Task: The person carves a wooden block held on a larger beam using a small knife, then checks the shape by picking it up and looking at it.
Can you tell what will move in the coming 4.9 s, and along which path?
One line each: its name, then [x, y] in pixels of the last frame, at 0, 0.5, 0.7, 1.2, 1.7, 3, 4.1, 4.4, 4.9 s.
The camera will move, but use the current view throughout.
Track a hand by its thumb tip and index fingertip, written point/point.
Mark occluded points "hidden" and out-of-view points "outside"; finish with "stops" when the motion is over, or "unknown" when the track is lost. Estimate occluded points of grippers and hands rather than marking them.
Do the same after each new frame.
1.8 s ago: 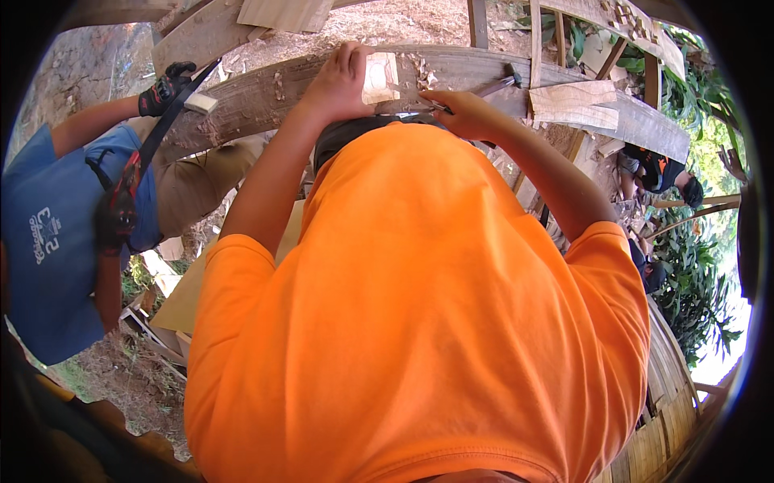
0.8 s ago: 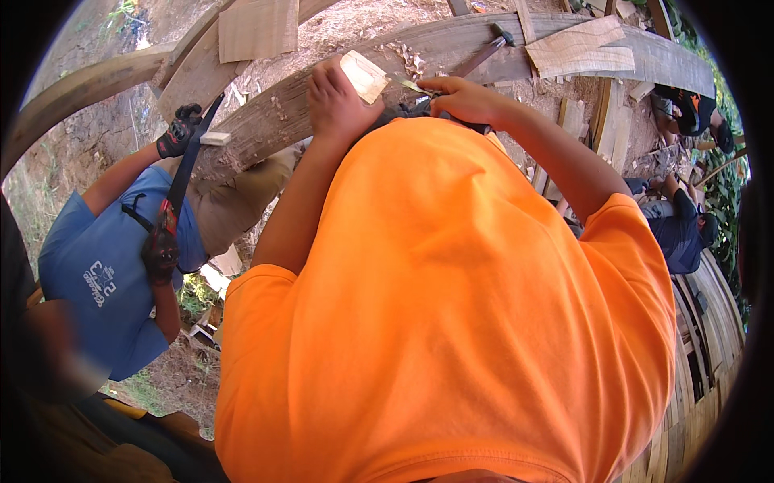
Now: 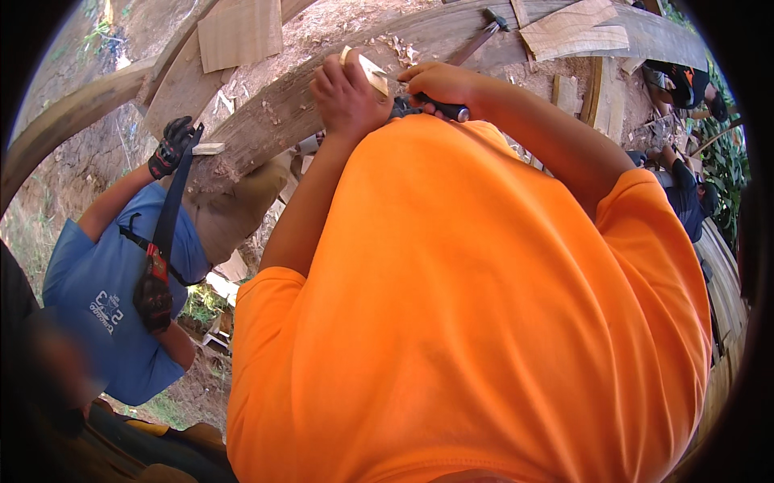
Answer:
carved square wooden block: [369, 74] [361, 70] [360, 71] [361, 69] [361, 71] [351, 80] [361, 82] [359, 80] [351, 72]
black-handled carving knife (chisel): [421, 95] [416, 95] [418, 95] [418, 67] [414, 85] [416, 94] [411, 100] [415, 95] [403, 89]
left hand: [381, 88]/[351, 51] [378, 85]/[340, 50] [378, 85]/[339, 50] [377, 82]/[342, 47] [380, 83]/[344, 49] [370, 98]/[331, 61] [379, 98]/[347, 60] [378, 97]/[344, 57] [368, 91]/[334, 50]
right hand: [409, 93]/[396, 83] [410, 92]/[399, 80] [412, 91]/[400, 80] [401, 70]/[393, 70] [412, 92]/[397, 78] [412, 102]/[400, 85] [410, 110]/[399, 94] [415, 99]/[402, 86] [402, 96]/[388, 80]

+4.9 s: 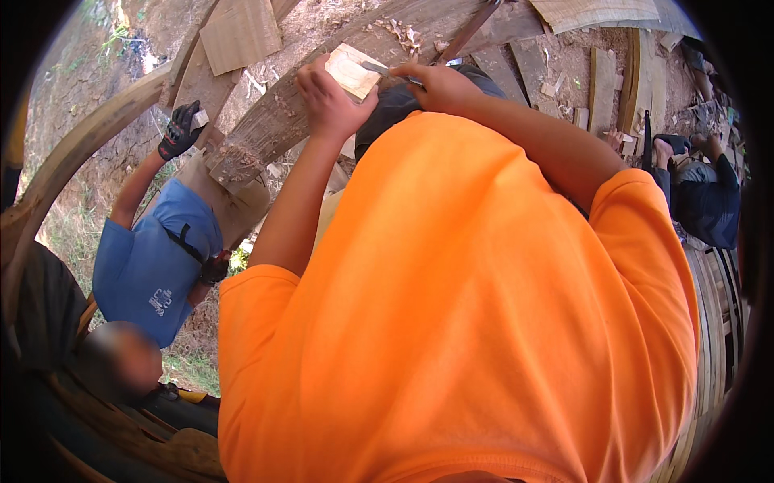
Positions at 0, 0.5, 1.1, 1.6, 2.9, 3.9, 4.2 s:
carved square wooden block: [352, 71] [346, 63] [344, 66] [339, 62] stops
black-handled carving knife (chisel): [410, 80] [420, 65] [401, 75] [398, 71] [390, 70] [383, 64] [384, 65]
left hand: [373, 86]/[330, 53] [368, 83]/[321, 50] [367, 83]/[320, 52] [361, 79]/[312, 47] stops
right hand: [409, 87]/[395, 71] [416, 70]/[404, 57] [398, 89]/[390, 67] [397, 76]/[388, 63] [390, 77]/[381, 64] [381, 70]/[372, 57] [383, 69]/[374, 57]

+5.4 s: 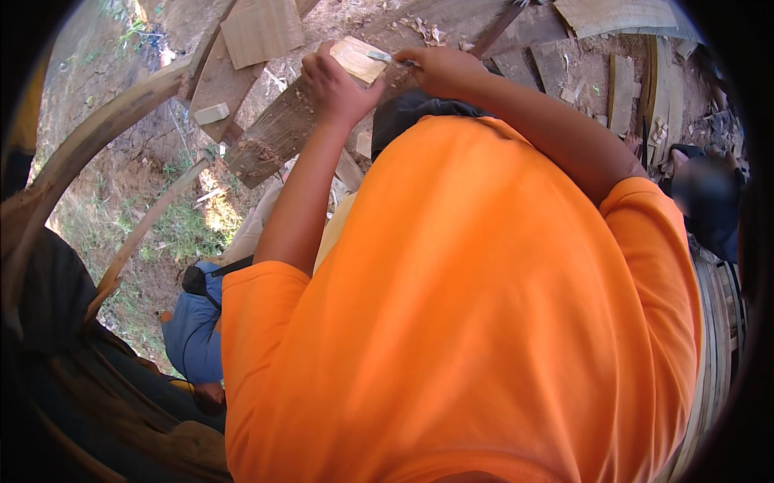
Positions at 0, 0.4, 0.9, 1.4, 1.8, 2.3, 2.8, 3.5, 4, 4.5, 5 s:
black-handled carving knife (chisel): [411, 64] [396, 59] [432, 65] [422, 44] [415, 41] [409, 58] [411, 52] [410, 69] [407, 65] [415, 61] [411, 77]
right hand: [408, 70]/[397, 56] [393, 66]/[382, 53] [436, 70]/[420, 58] [420, 40]/[405, 49] [409, 39]/[401, 48] [415, 62]/[405, 56] [405, 48]/[400, 48] [413, 76]/[405, 67] [413, 64]/[406, 59] [404, 58]/[400, 57] [411, 82]/[407, 68]

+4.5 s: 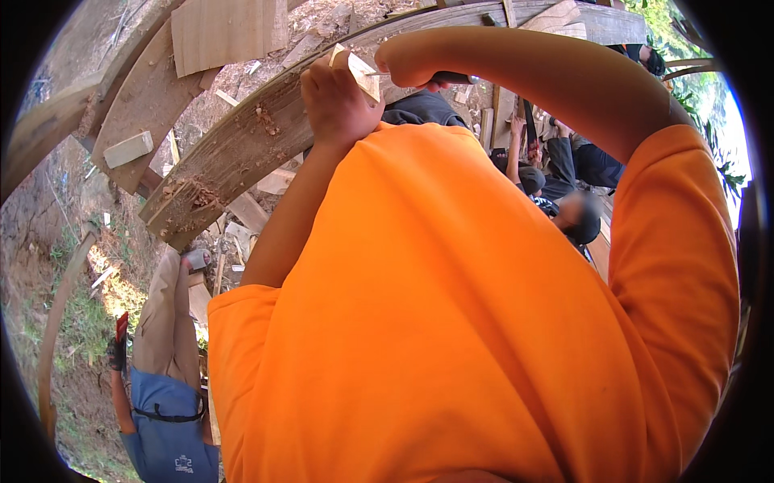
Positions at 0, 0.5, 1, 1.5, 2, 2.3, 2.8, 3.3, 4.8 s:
carved square wooden block: [360, 74] [363, 77] [357, 76] [349, 80] [348, 81] [349, 80] [347, 81] [346, 79] [325, 79]
black-handled carving knife (chisel): [416, 76] [403, 92] [420, 80] [414, 79] [414, 90] [407, 93] [407, 72] [406, 94] [375, 75]
left hand: [370, 87]/[347, 51] [377, 89]/[347, 51] [370, 99]/[340, 55] [358, 105]/[336, 61] [358, 110]/[335, 63] [358, 109]/[337, 62] [355, 112]/[332, 66] [355, 108]/[333, 62] [337, 109]/[298, 65]
right hand: [413, 72]/[391, 72] [407, 96]/[395, 83] [417, 82]/[407, 66] [419, 83]/[405, 73] [416, 96]/[405, 84] [408, 101]/[398, 88] [400, 76]/[388, 65] [405, 96]/[398, 88] [372, 74]/[361, 65]

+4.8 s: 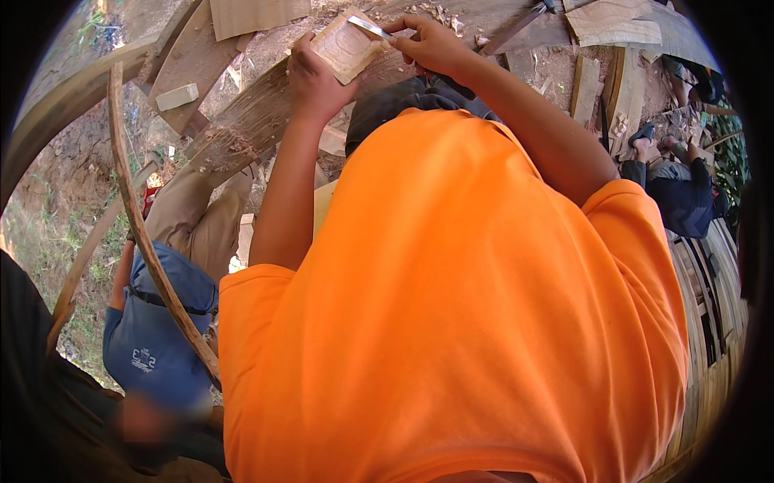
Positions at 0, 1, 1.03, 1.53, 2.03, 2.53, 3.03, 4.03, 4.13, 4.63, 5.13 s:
carved square wooden block: [347, 45] [378, 43] [381, 43] [379, 42] [370, 48] [369, 47] [365, 50] [371, 47] stops
black-handled carving knife (chisel): [399, 43] [484, 66] [482, 63] [460, 60] [450, 60] [450, 63] [426, 69] [447, 53] [447, 53] [447, 59] [446, 60]
left hand: [362, 75]/[317, 32] [390, 68]/[342, 13] [390, 67]/[344, 10] [396, 70]/[335, 15] [383, 77]/[335, 22] [384, 79]/[335, 23] [386, 80]/[328, 30] [392, 75]/[334, 28] [391, 75]/[334, 27] stops
right hand: [392, 42]/[387, 33] [487, 73]/[475, 58] [482, 69]/[470, 54] [458, 63]/[450, 52] [450, 65]/[444, 55] [448, 69]/[443, 59] [424, 70]/[418, 67] [446, 55]/[443, 54] [445, 54]/[442, 53] [445, 61]/[445, 59] [442, 62]/[441, 58]

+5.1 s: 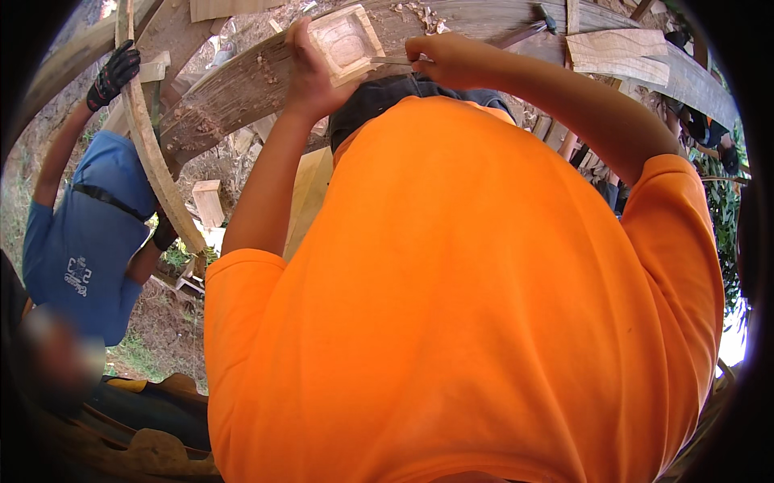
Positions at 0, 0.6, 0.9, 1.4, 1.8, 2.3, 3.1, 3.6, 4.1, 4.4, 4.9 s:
carved square wooden block: [346, 45] [338, 40] [337, 34] [335, 34] [337, 41] [344, 47] [368, 44] [398, 50] [388, 66] [341, 38] [397, 45]
black-handled carving knife (chisel): [421, 64] [419, 50] [411, 43] [412, 46] [403, 60] [421, 62] [435, 70] [477, 78] [509, 116] [492, 105] [490, 122]
left hand: [364, 74]/[311, 19] [359, 72]/[305, 14] [356, 66]/[299, 8] [359, 63]/[288, 6] [358, 72]/[300, 18] [363, 73]/[296, 23] [386, 69]/[334, 17] [406, 74]/[377, 10] [378, 80]/[389, 30] [347, 73]/[354, 17] [386, 70]/[388, 13]
right hand: [415, 66]/[416, 61] [418, 53]/[415, 45] [410, 46]/[406, 37] [411, 51]/[406, 42] [397, 62]/[395, 59] [417, 63]/[418, 59] [418, 65]/[425, 64] [453, 42]/[442, 49] [503, 88]/[493, 84] [483, 81]/[475, 69] [485, 94]/[484, 83]

